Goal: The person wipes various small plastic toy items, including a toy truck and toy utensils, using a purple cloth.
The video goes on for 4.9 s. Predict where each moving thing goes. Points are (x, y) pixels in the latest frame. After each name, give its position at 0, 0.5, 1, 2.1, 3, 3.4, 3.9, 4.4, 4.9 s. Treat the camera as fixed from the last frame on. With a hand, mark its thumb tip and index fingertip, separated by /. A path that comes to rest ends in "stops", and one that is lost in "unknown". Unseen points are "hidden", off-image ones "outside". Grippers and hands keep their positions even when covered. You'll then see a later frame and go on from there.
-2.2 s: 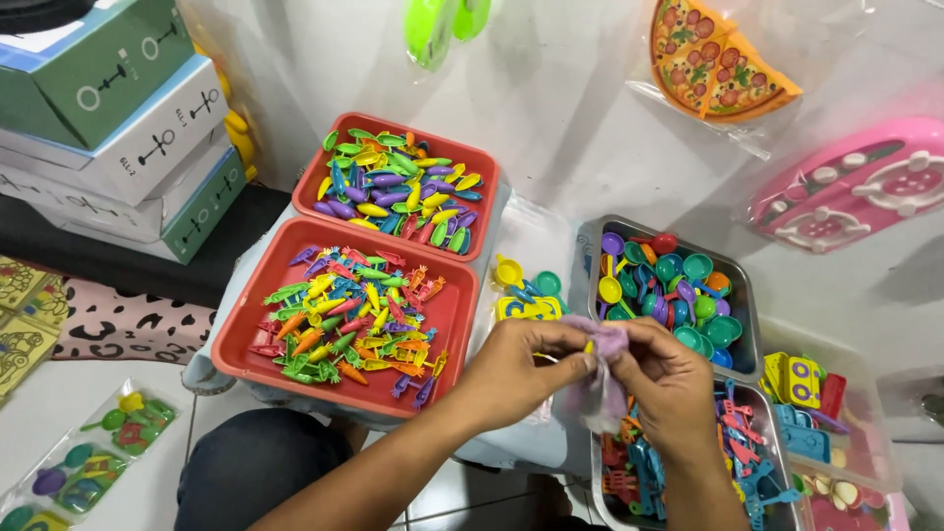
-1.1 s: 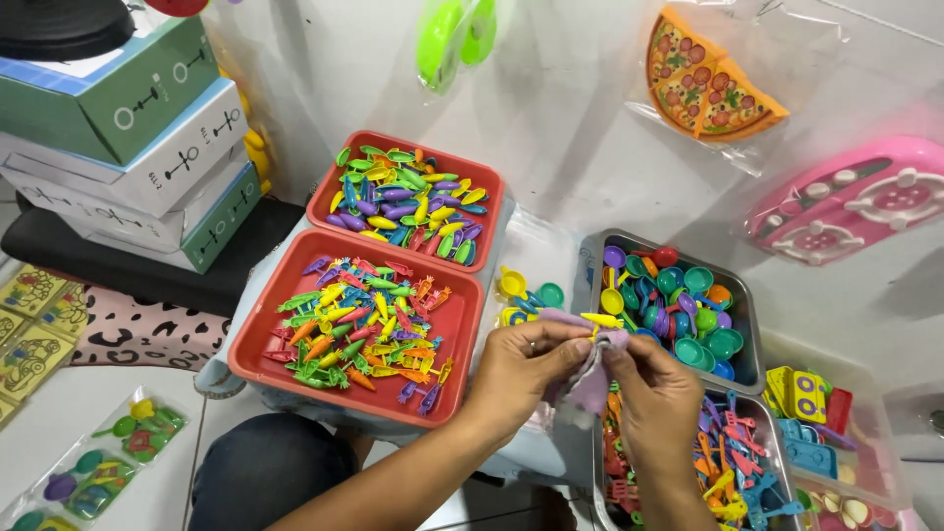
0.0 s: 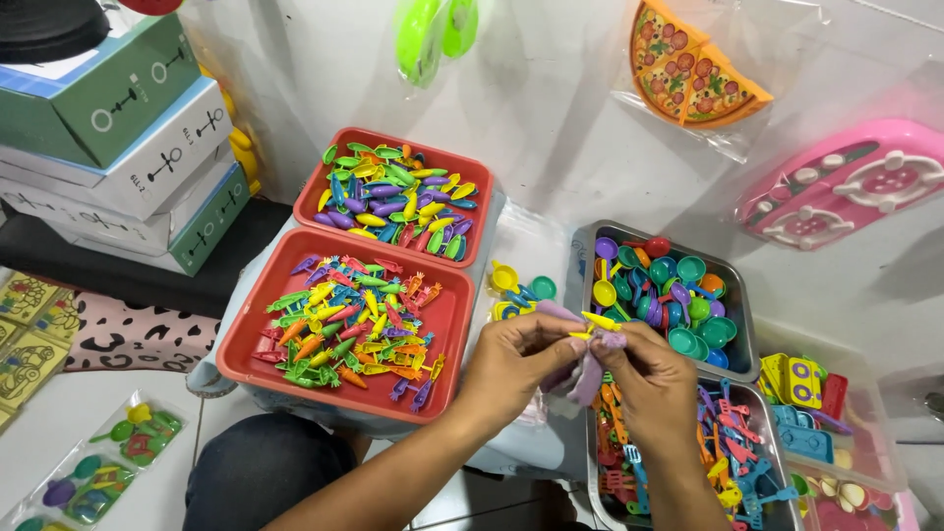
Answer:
purple cloth: (584, 364) (652, 336) (628, 354) (587, 240) stops
yellow toy utensil set: (596, 324) (548, 341) hidden (527, 289) stops
yellow toy stove with blue burners: (510, 311) (510, 311) (510, 311) (510, 311) (526, 304) (529, 307) (537, 304) (527, 279) (520, 271)
clear plastic bag: hidden hidden hidden hidden (517, 371) (520, 364) (525, 352) (553, 323) (561, 331)
left hand: (576, 348)/(584, 336) (533, 329)/(531, 319) (602, 347)/(557, 287) (500, 366)/(508, 302) (511, 327)/(517, 285) (498, 314)/(522, 290) (506, 335)/(513, 320) (515, 310)/(525, 306) (524, 304)/(529, 299)
right hand: (599, 345)/(593, 336) (714, 315)/(700, 312) (666, 329)/(661, 343) (622, 248)/(657, 222) (539, 368)/(536, 353) (541, 357)/(537, 350) (557, 328)/(546, 328) (547, 317)/(542, 291) (552, 307)/(541, 276)

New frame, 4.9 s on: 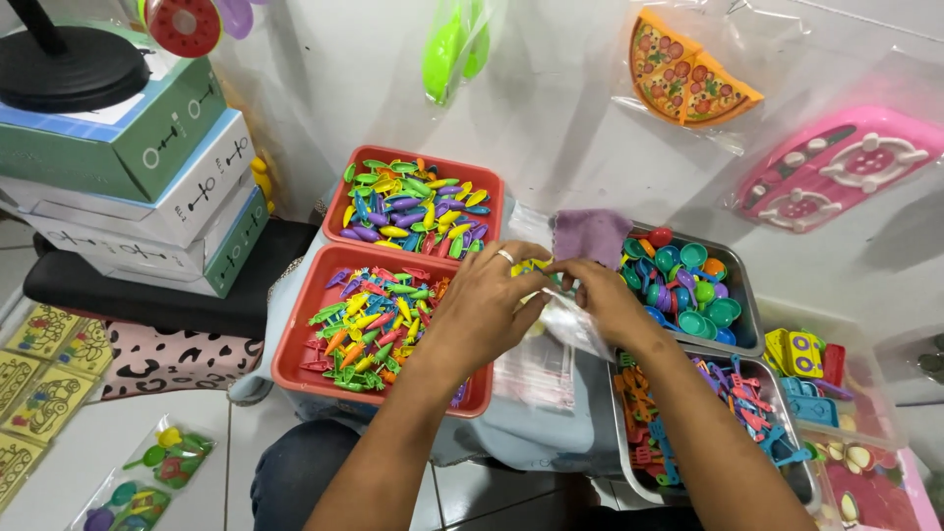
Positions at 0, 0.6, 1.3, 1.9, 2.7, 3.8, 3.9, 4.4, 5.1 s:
yellow toy stove with blue burners: (531, 268) (532, 352) (532, 352) (532, 352) (532, 352) (532, 340) (560, 326) (725, 299) (647, 327)
clear plastic bag: (572, 322) (523, 277) (476, 279) (554, 318) (619, 329) (524, 244) (539, 262) (609, 326) (624, 380)
left hand: (544, 297)/(549, 291) (530, 263)/(544, 258) (454, 232)/(472, 219) (555, 291)/(583, 274) (620, 359)/(619, 348) (504, 263)/(518, 259) (510, 268)/(524, 265) (598, 353)/(605, 348) (621, 377)/(620, 375)
right hand: (562, 300)/(550, 272) (544, 332)/(540, 305) (533, 334)/(538, 304) (567, 371)/(559, 353) (619, 350)/(632, 314) (525, 374)/(540, 311) (548, 361)/(557, 308) (751, 326)/(753, 285) (684, 345)/(703, 301)

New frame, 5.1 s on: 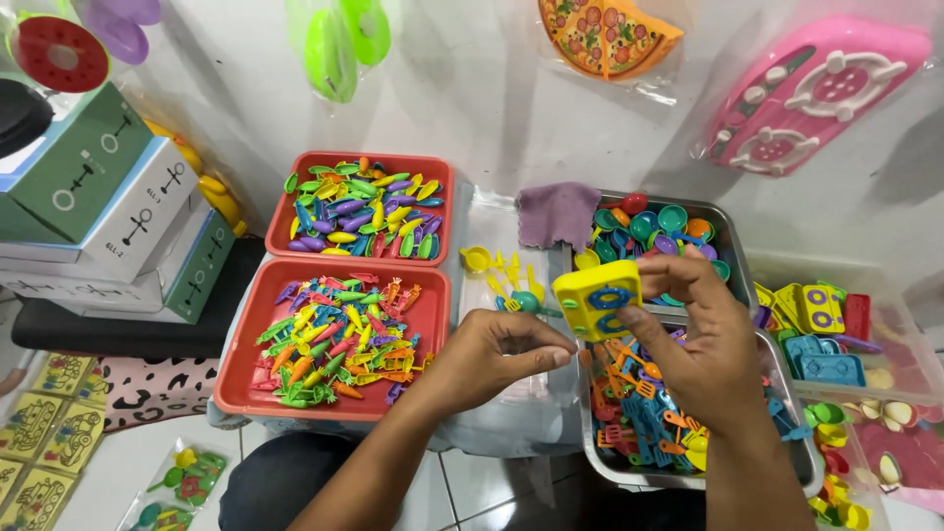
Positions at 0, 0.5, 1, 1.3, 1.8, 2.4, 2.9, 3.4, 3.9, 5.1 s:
yellow toy stove with blue burners: (602, 299) (602, 309) (596, 319) (602, 315) (593, 323) (591, 328) (578, 344) (578, 360) (569, 352) (577, 345)
clear plastic bag: (568, 361) (568, 368) (563, 360) (561, 368) (565, 367) (570, 359) (574, 338) (580, 330) (584, 312) (609, 297)
left hand: (563, 359)/(566, 356) (562, 365)/(570, 359) (563, 368)/(572, 360) (560, 362)/(570, 351) (566, 369)/(577, 358) (560, 360)/(579, 353) (560, 354)/(577, 351) (564, 360)/(578, 360) (548, 340)/(575, 318) (557, 369)/(564, 351)
right hand: (624, 317)/(639, 266) (625, 319)/(629, 269) (614, 322)/(613, 282) (621, 317)/(620, 280) (602, 318)/(602, 283) (593, 348)/(598, 304) (587, 356)/(579, 318) (599, 366)/(566, 335) (602, 343)/(621, 261) (610, 330)/(615, 313)

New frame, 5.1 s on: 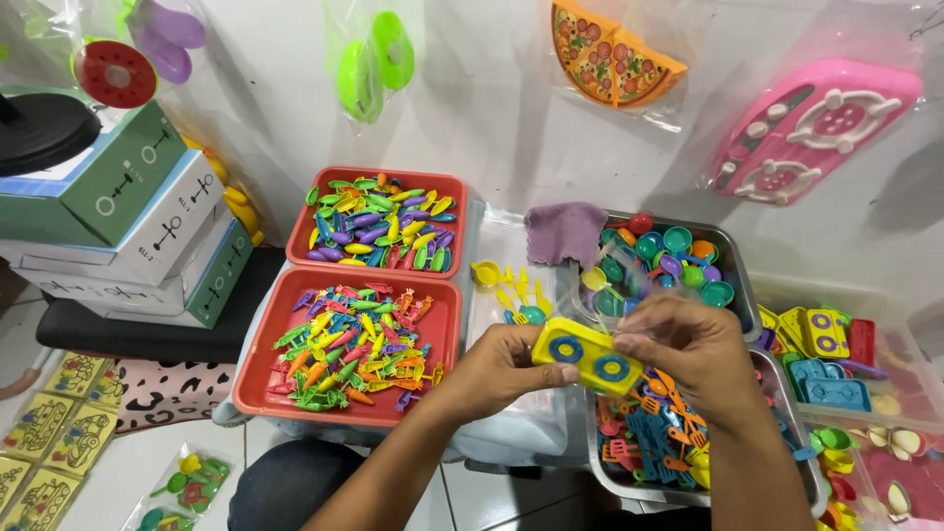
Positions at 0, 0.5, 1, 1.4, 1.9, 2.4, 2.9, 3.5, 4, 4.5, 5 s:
yellow toy stove with blue burners: (587, 357) (579, 356) (591, 359) (582, 349) (580, 349) (587, 357) (580, 364) (582, 376) (590, 380) (552, 354) (574, 357)
clear plastic bag: (619, 310) (624, 326) (629, 303) (624, 296) (617, 284) (628, 288) (633, 314) (633, 305) (626, 291) (616, 259) (623, 268)
left hand: (569, 378)/(575, 362) (571, 394)/(583, 360) (573, 393)/(583, 373) (567, 373)/(570, 361) (566, 370)/(568, 361) (572, 375)/(571, 371) (578, 398)/(585, 361) (578, 390)/(591, 347) (569, 368)/(581, 349) (550, 334)/(552, 325) (560, 337)/(565, 328)
right hand: (620, 342)/(625, 325) (617, 352)/(616, 335) (619, 345)/(627, 330) (624, 337)/(627, 324) (624, 330)/(629, 316) (615, 338)/(608, 313) (599, 347)/(600, 339) (605, 349)/(607, 341) (614, 332)/(616, 288) (590, 342)/(589, 325) (607, 334)/(607, 317)

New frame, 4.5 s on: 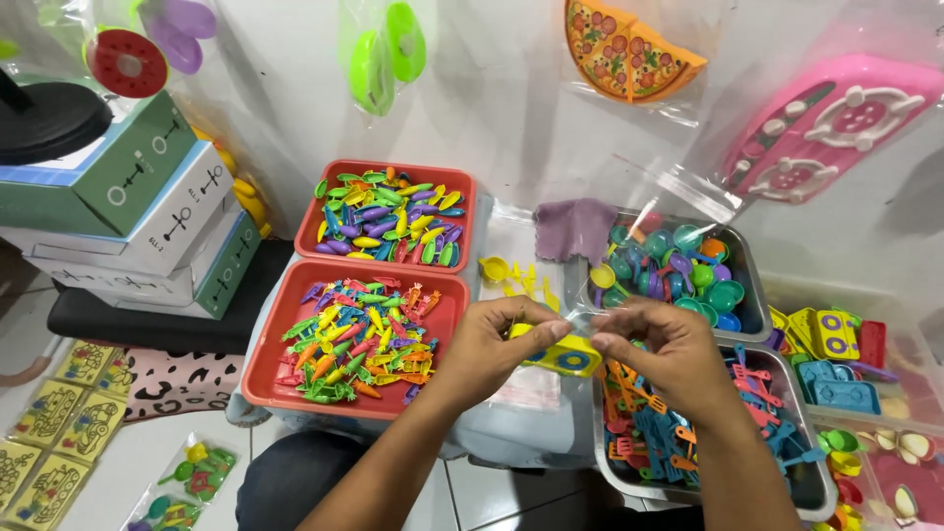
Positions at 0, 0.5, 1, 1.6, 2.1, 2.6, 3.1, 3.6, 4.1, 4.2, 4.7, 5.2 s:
yellow toy utensil set: (528, 283) (528, 283) (528, 283) (528, 283) (528, 283) (528, 283) (528, 283) (528, 283) (528, 283) (528, 283) (518, 277) (569, 282)
yellow toy stove with blue burners: (561, 353) (582, 356) (570, 351) (562, 359) (564, 352) (569, 351) (563, 355) (524, 389) (509, 384) (504, 385) (495, 385) (495, 379)
clear plastic bag: (627, 258) (634, 266) (610, 230) (582, 257) (587, 271) (588, 261) (593, 271) (522, 292) (517, 317) (512, 313) (499, 317) (499, 316)
left hand: (559, 333)/(561, 324) (569, 336)/(574, 326) (561, 339)/(567, 325) (558, 316)/(562, 319) (562, 340)/(570, 322) (565, 335)/(572, 324) (561, 338)/(566, 323) (514, 281)/(523, 259) (512, 279)/(520, 258) (512, 279)/(520, 261) (498, 273)/(508, 257) (484, 265)/(496, 252)
right hand: (598, 341)/(597, 324) (616, 333)/(616, 316) (599, 336)/(592, 327) (590, 341)/(590, 335) (597, 344)/(591, 333) (602, 338)/(604, 318) (595, 344)/(599, 316) (548, 390)/(540, 351) (568, 319)/(567, 292) (541, 328)/(540, 300) (543, 288)/(532, 274) (607, 295)/(607, 254)

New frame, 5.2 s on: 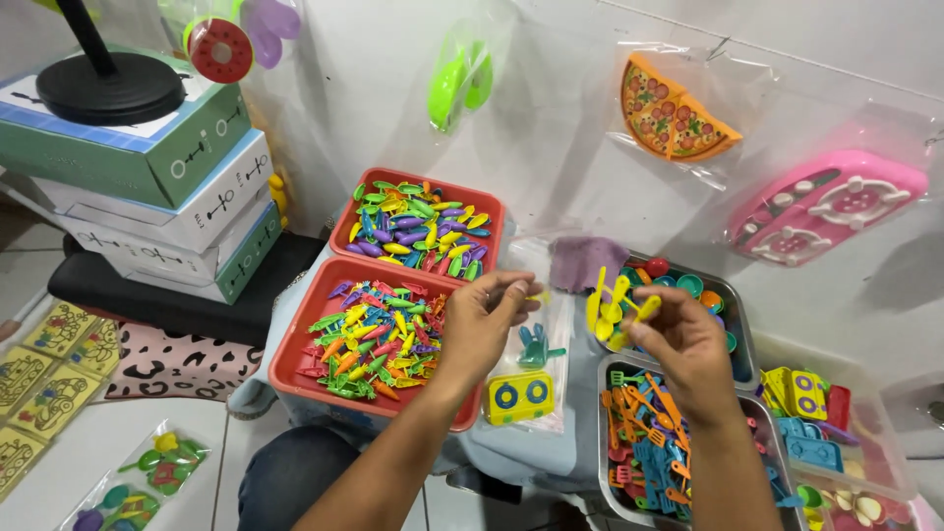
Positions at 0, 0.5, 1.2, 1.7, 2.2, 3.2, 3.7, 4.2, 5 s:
yellow toy utensil set: (614, 311) (597, 331) (626, 354) (767, 426) (712, 355) (726, 335) (721, 342) (718, 351) (696, 367)
yellow toy stove with blue burners: (521, 395) (537, 403) (545, 411) (584, 461) (530, 468) (576, 457) (572, 459) stops
clear plastic bag: (531, 336) (549, 344) (562, 355) (664, 427) (546, 407) (595, 416) (587, 419) stops
left hand: (524, 288)/(535, 278) (573, 341)/(574, 319) (577, 333)/(583, 322) (632, 417)/(637, 417) (577, 360)/(576, 361) (603, 389)/(605, 384) (599, 384)/(602, 371) (594, 386)/(600, 370) (587, 367)/(591, 363)
right hand: (630, 330)/(633, 294) (604, 360)/(611, 318) (629, 365)/(638, 332) (775, 440)/(792, 403) (720, 370)/(721, 349) (667, 349)/(683, 320) (662, 349)/(670, 325) (657, 356)/(662, 334) (634, 356)/(628, 349)

